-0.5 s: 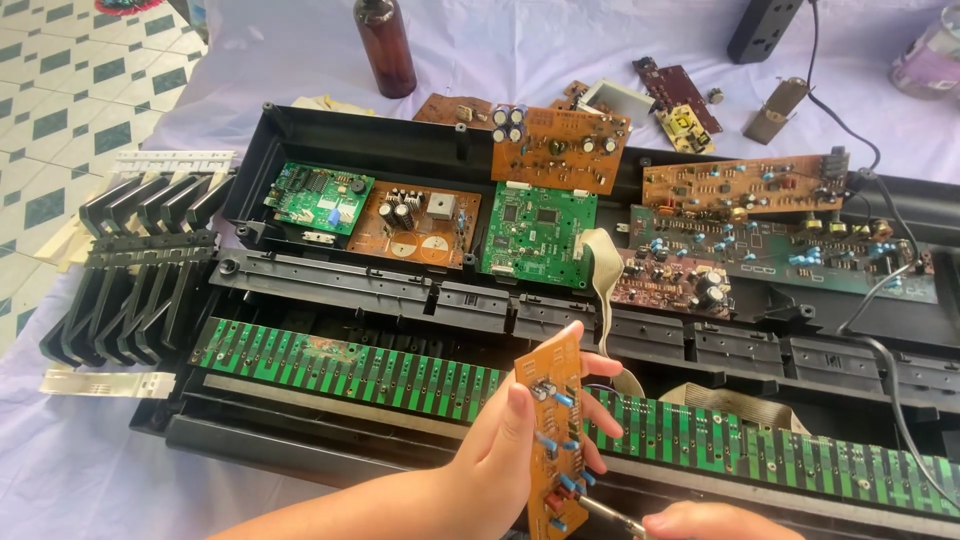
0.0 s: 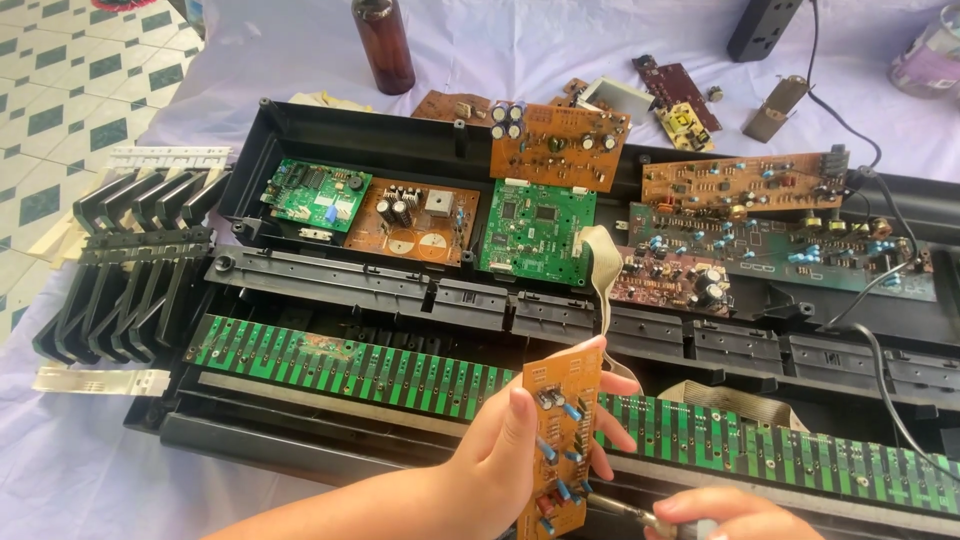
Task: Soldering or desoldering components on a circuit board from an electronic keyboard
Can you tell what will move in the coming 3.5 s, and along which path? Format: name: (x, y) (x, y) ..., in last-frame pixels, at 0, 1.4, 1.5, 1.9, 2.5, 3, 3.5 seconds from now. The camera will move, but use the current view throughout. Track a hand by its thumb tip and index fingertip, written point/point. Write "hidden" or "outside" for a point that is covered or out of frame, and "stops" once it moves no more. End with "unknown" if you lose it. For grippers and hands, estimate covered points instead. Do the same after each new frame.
narrow orange circuit board with blue capacitors: (559, 442) (541, 421) (539, 422) (529, 419) (532, 419) (530, 422) (531, 428)
soldering iron: (678, 530) outside outside outside outside outside outside
left hand: (526, 389)/(609, 344) (500, 369)/(571, 322) (496, 365)/(570, 316) (476, 354)/(571, 360) (474, 351)/(573, 360) (484, 353)/(555, 313) (494, 363)/(542, 318)
right hand: outside/(699, 538) outside/(662, 495) outside/(655, 502) outside/(650, 521) outside outside outside

